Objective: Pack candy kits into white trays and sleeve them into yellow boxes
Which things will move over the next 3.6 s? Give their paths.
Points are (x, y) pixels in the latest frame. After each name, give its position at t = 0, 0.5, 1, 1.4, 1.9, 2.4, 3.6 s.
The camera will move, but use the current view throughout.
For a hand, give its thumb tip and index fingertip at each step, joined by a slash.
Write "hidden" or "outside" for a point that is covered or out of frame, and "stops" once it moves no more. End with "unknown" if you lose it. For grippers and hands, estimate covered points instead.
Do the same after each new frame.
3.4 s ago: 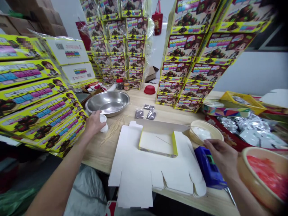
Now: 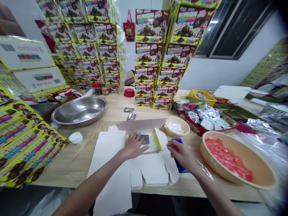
silver foil packet: (205, 170) (205, 170) (196, 167) (202, 155) (141, 138) (147, 141) (147, 141)
left hand: (148, 148)/(144, 137) (146, 148)/(142, 141) (134, 148)/(138, 146) (134, 146)/(139, 141) (140, 152)/(140, 144) (140, 156)/(142, 141) (134, 147)/(134, 141)
right hand: (168, 145)/(167, 148) (149, 141)/(149, 134) (196, 170)/(200, 166) (201, 160)/(198, 150) (143, 144)/(141, 138) (183, 126)/(182, 130) (176, 143)/(175, 144)

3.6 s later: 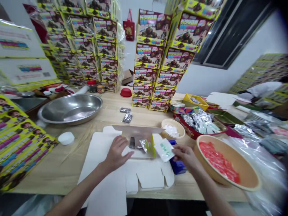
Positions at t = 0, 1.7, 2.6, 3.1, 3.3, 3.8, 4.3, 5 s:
yellow candy kit box: (140, 145) (135, 147) (130, 147) (131, 146) (129, 147) (135, 146) (146, 147) (147, 148)
left hand: (131, 150)/(131, 143) (120, 148)/(118, 139) (110, 140)/(108, 124) (109, 139)/(113, 141) (111, 154)/(117, 139) (141, 141)/(147, 137) (148, 147)/(152, 139) (150, 153)/(152, 144)
right hand: (173, 147)/(172, 147) (152, 137)/(151, 130) (148, 146)/(144, 139) (147, 148)/(145, 142) (145, 149)/(140, 134) (191, 158)/(189, 162) (188, 164)/(186, 166) (161, 148)/(159, 156)

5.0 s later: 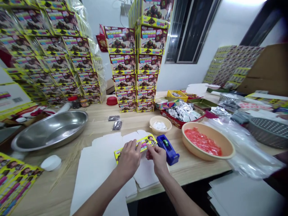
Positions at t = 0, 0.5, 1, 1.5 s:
left hand: (140, 152)/(141, 144) (146, 142)/(139, 138) (131, 151)/(128, 138) (126, 150)/(131, 143)
right hand: (148, 144)/(148, 153) (152, 149)/(150, 149) (175, 153)/(175, 155) (176, 163)/(177, 163)

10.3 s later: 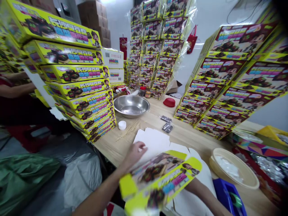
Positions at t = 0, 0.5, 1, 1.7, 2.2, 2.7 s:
small white plastic cup: (122, 125) (122, 125) (122, 125) (121, 124) (122, 126) (130, 125)
dark candy packet: (167, 128) (167, 128) (167, 128) (167, 128) (176, 130) hidden
thin wooden stick: hidden hidden (157, 146) (171, 149) stops
left hand: (143, 146)/(143, 150) (121, 136)/(123, 141) (159, 147)/(156, 151) (128, 120)/(127, 120) (125, 124)/(124, 122) (135, 127)/(131, 119)

